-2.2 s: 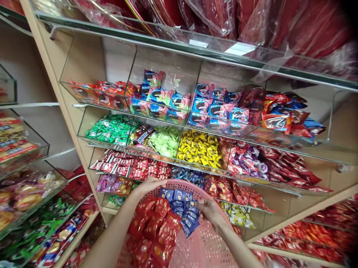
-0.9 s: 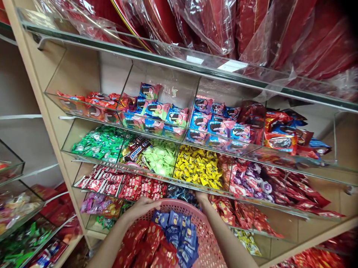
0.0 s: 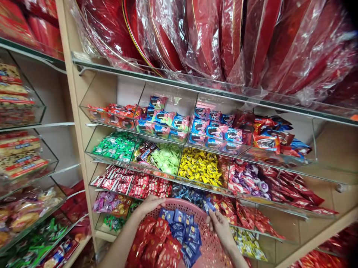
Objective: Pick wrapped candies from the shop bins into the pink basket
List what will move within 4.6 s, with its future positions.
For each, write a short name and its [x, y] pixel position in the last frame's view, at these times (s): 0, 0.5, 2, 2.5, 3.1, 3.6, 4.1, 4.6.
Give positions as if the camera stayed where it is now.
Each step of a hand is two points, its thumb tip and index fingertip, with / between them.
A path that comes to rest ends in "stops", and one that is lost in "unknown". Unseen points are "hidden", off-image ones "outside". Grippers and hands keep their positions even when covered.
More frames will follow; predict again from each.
pink perforated plastic basket: [177, 238] [175, 237] [180, 253] [178, 239] [182, 257] [181, 261] [180, 260] [179, 263]
blue wrapped candy: [209, 206] [207, 208] [200, 212] [181, 212] [195, 221] [194, 221] [190, 215] [179, 214]
left hand: [166, 199]/[166, 206] [167, 199]/[166, 206] [167, 195]/[167, 204] [165, 191]/[166, 205] stops
right hand: [209, 209]/[208, 221] [207, 211]/[206, 223] [202, 214]/[204, 227] [185, 213]/[189, 225] [197, 218]/[201, 230] [197, 220]/[203, 232] [192, 211]/[197, 221] [180, 220]/[178, 209]

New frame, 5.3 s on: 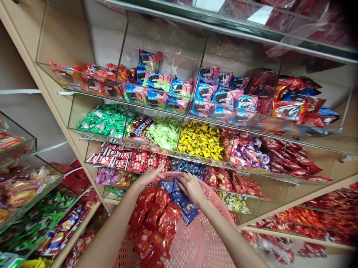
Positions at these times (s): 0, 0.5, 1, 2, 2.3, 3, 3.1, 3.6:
pink perforated plastic basket: [177, 227] [177, 238] [176, 242] [175, 241] [177, 234] [176, 231] [176, 232] [176, 237]
blue wrapped candy: hidden hidden [182, 235] [182, 234] [182, 235] [182, 249] [183, 249] [192, 245]
right hand: [179, 183]/[176, 178] [197, 195]/[195, 195] [195, 229]/[199, 233] [200, 215]/[204, 218] [204, 212]/[199, 209] [188, 259]/[187, 245] [190, 260]/[186, 244] [199, 255]/[198, 243]

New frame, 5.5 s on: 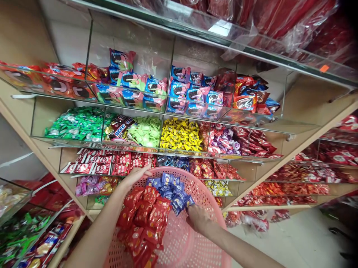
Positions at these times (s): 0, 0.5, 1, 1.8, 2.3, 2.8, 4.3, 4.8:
pink perforated plastic basket: [168, 225] [168, 227] [168, 226] [168, 228] [168, 221] [166, 208] [162, 208] [160, 211]
left hand: [151, 166]/[153, 175] [151, 165]/[153, 175] [151, 166]/[153, 175] [151, 165]/[153, 175] [151, 166]/[153, 175] [149, 165]/[152, 177] [138, 174]/[139, 187] [134, 175]/[135, 190]
right hand: [192, 216]/[190, 214] [193, 207]/[192, 214] [184, 203]/[184, 209] [192, 203]/[192, 205] unknown

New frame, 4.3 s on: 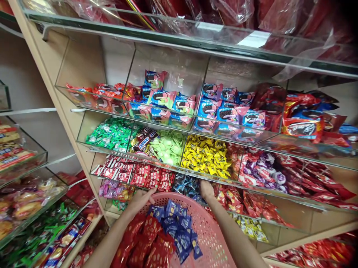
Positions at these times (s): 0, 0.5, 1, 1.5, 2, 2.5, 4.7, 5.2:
pink perforated plastic basket: [177, 237] [175, 241] [172, 252] outside [182, 267] [173, 266] [181, 261] [182, 259]
blue wrapped candy: hidden hidden hidden [232, 223] [214, 224] [201, 231] [209, 239] [206, 234]
left hand: [155, 189]/[154, 203] [152, 190]/[150, 207] [150, 190]/[149, 206] [162, 200]/[161, 216] [153, 196]/[154, 210] [155, 191]/[154, 203] [163, 194]/[160, 194] [164, 193]/[160, 194]

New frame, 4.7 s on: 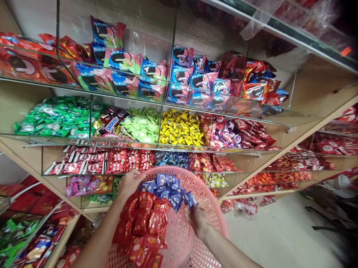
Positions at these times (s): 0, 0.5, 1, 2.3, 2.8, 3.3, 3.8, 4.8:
pink perforated plastic basket: [169, 223] [170, 222] [170, 214] [173, 206] [173, 212] [170, 223] [172, 224] [168, 229]

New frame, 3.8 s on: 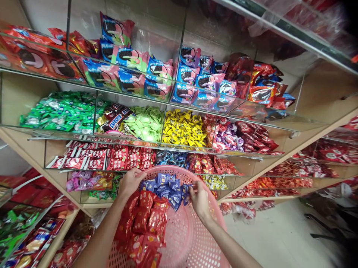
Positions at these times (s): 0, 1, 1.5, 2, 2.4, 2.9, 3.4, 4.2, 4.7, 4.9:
pink perforated plastic basket: [170, 223] [167, 228] [169, 229] [168, 228] [167, 228] [166, 227] [168, 223] [169, 230] stops
blue wrapped candy: hidden hidden hidden hidden hidden [157, 184] [146, 184] [146, 180] [180, 181] [186, 186]
left hand: [146, 174]/[142, 176] [146, 173]/[142, 176] [146, 174]/[142, 176] [146, 174]/[142, 176] [146, 174]/[142, 176] [145, 179]/[148, 178] [143, 176]/[146, 179] [143, 171]/[144, 177] [141, 167]/[146, 173] [141, 167]/[147, 173]
right hand: [192, 187]/[191, 184] [181, 198]/[181, 195] [174, 196]/[176, 193] [175, 188]/[177, 189] [183, 193]/[179, 191] [157, 188]/[161, 187] [149, 183]/[151, 184] [143, 172]/[147, 179] [179, 175]/[179, 178] [186, 182]/[186, 185]

